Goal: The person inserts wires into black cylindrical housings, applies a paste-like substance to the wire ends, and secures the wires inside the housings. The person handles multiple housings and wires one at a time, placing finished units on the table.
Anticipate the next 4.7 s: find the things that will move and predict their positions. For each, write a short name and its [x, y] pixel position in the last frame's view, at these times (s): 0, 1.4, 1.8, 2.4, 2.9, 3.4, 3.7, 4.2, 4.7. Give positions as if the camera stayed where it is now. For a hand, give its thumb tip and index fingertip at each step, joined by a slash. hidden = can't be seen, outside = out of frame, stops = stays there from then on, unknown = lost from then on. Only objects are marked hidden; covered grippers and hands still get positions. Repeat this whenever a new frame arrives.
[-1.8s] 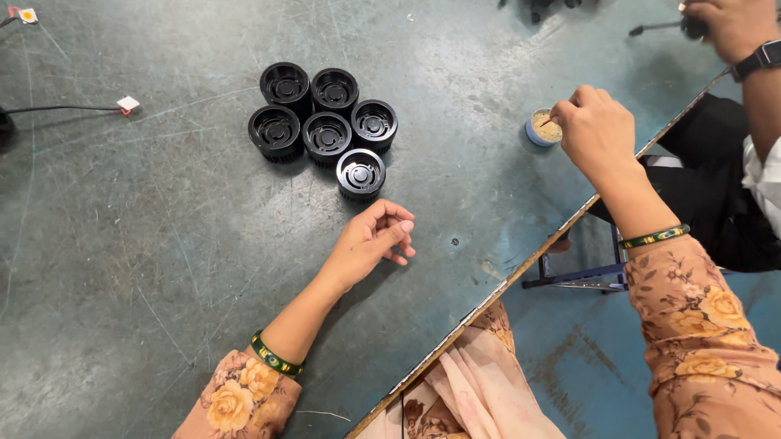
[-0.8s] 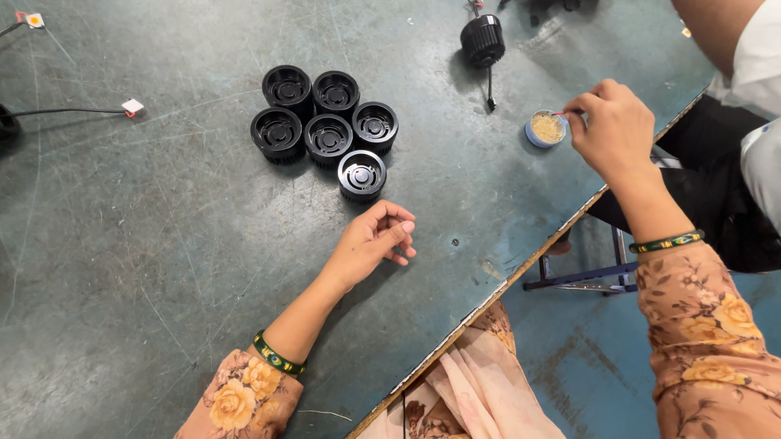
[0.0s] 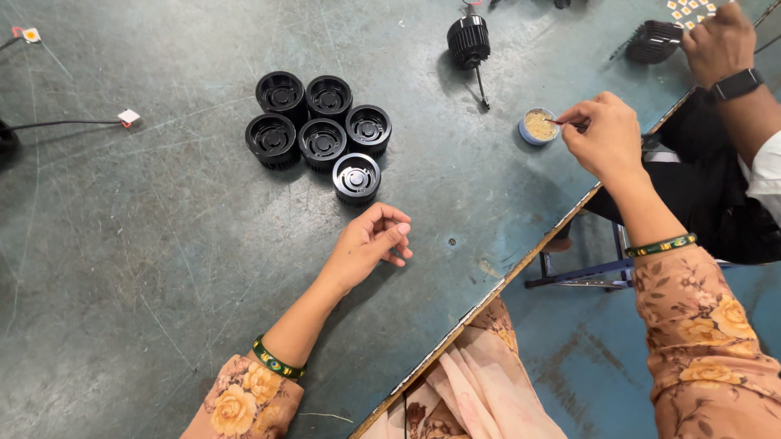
black cable with red wire tip: [559, 122] [545, 131] [586, 116] [482, 249] [440, 282] [440, 294] [438, 289] [447, 270] [438, 275]
left hand: [403, 227]/[407, 224] [404, 227]/[408, 224] [409, 224]/[411, 220] [380, 193]/[345, 165] [418, 226]/[419, 215] [423, 245]/[422, 237] [413, 225]/[410, 221] [370, 189]/[322, 147] [372, 196]/[343, 147]
right hand: [566, 127]/[562, 120] [550, 137]/[553, 132] [573, 119]/[574, 113] [459, 187]/[450, 184] [435, 221]/[425, 219] [433, 235]/[432, 242] [419, 231]/[413, 233] [430, 206]/[423, 203] [405, 223]/[400, 219]

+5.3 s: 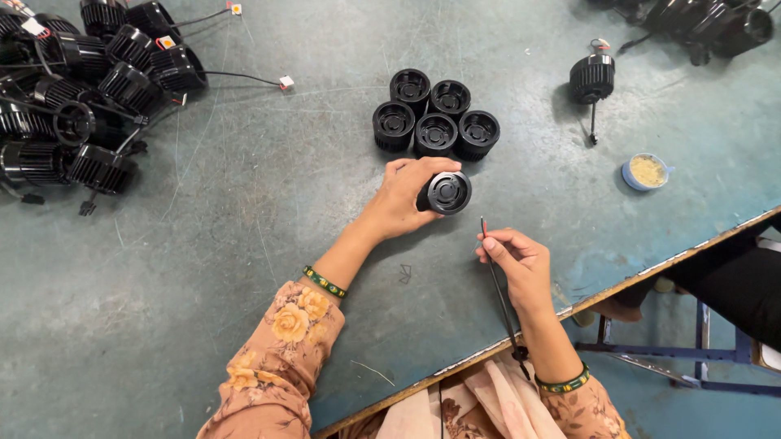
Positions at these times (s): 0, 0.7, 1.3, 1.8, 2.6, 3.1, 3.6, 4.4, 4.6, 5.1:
black finned cylindrical housing: [445, 193] [452, 179] [442, 181] [449, 187] [449, 191] [452, 195] [456, 208] [485, 237] stops
black cable with red wire tip: [500, 296] [503, 298] [483, 285] [481, 291] [478, 292] [476, 293] [475, 300] [498, 346] [501, 349] [497, 329]
left hand: [444, 219]/[453, 167] [444, 194]/[442, 148] [422, 174]/[459, 164] [429, 186]/[469, 163] [428, 197]/[454, 161] [432, 205]/[455, 162] [448, 208]/[467, 169] [486, 278]/[502, 209] [484, 283]/[504, 215] [484, 282]/[503, 215]
right hand: [488, 241]/[483, 236] [492, 243]/[486, 239] [477, 231]/[465, 232] [471, 232]/[458, 233] [470, 230]/[459, 231] [467, 231]/[456, 232] [470, 233]/[464, 234] [484, 260]/[490, 244] [487, 267]/[494, 247] [491, 275]/[489, 266]

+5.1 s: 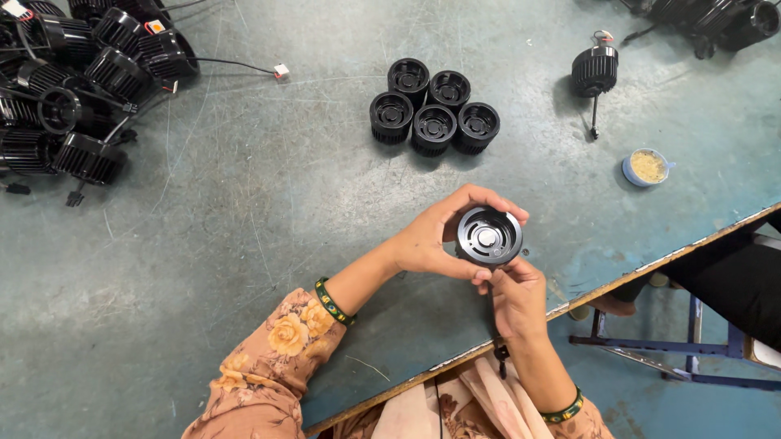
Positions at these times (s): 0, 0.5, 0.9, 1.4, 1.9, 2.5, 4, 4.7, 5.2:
black finned cylindrical housing: [488, 237] [494, 239] [497, 243] [499, 251] [471, 243] [475, 232] [486, 187] [463, 241] [463, 233]
black cable with red wire tip: [494, 323] [498, 317] [499, 318] [479, 320] [481, 317] [486, 311] hidden [474, 314] [467, 319]
left hand: [482, 277]/[503, 210] [490, 280]/[511, 214] [493, 283]/[516, 219] [499, 280]/[498, 238] [492, 249]/[474, 198] [490, 233]/[473, 200] [510, 195]/[495, 177] [477, 234]/[461, 211] [485, 258]/[465, 208]
right hand: [488, 269]/[487, 260] [493, 275]/[490, 264] [490, 276]/[488, 269] [495, 271]/[487, 257] [483, 275]/[485, 280] [488, 265]/[485, 260] [485, 219]/[481, 219] [473, 276]/[468, 268] [462, 281]/[453, 283]

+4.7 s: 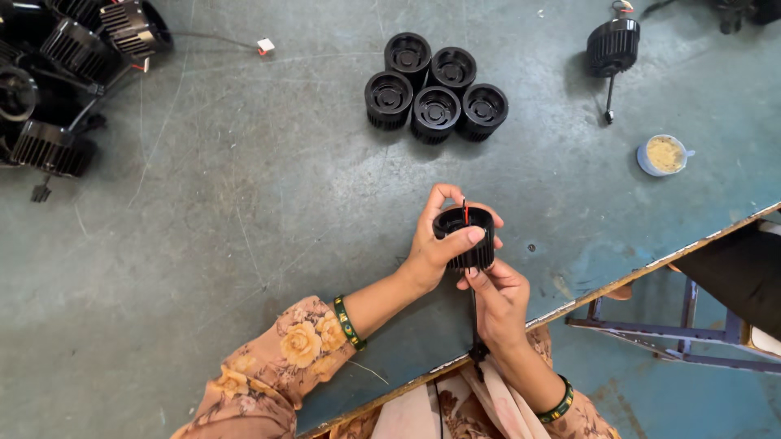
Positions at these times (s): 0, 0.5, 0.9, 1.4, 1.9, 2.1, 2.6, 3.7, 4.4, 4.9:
black finned cylindrical housing: [464, 238] [464, 231] [481, 250] [490, 263] [496, 269] [497, 272] [493, 258] [482, 237] [505, 190] [531, 37]
black cable with red wire tip: [473, 311] [466, 316] [474, 326] [469, 332] [468, 335] [469, 336] [470, 327] [532, 197] [547, 140] outside
left hand: [479, 231]/[462, 204] [488, 257]/[467, 203] [502, 280]/[478, 223] [508, 300]/[507, 220] [513, 311]/[522, 227] [513, 315]/[522, 227] [512, 303]/[514, 212] [501, 272]/[493, 204] [444, 183]/[447, 156] [469, 218]/[465, 195]
right hand: [473, 271]/[468, 262] [461, 276]/[451, 277] [477, 287]/[474, 281] [523, 279]/[529, 256] [516, 285]/[503, 271] [506, 284]/[506, 276] [513, 282]/[507, 269] [558, 232]/[569, 199] [505, 214]/[525, 187] [529, 37]/[551, 20]

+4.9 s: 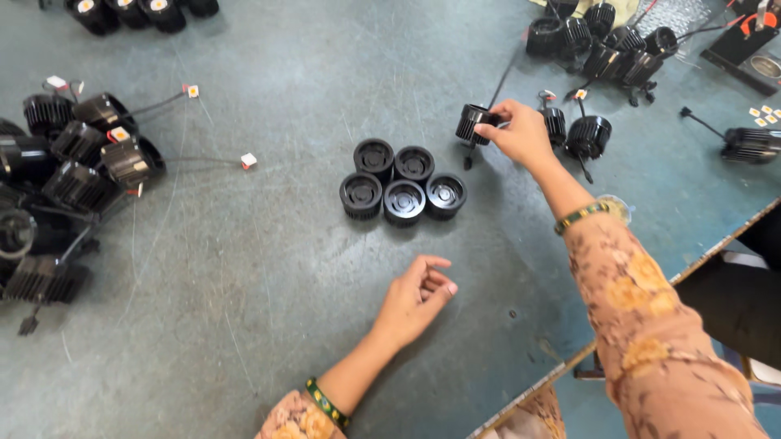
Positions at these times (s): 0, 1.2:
black finned cylindrical housing: [477, 124] [545, 37]
right hand: [475, 125]/[490, 110] [528, 117]/[542, 115]

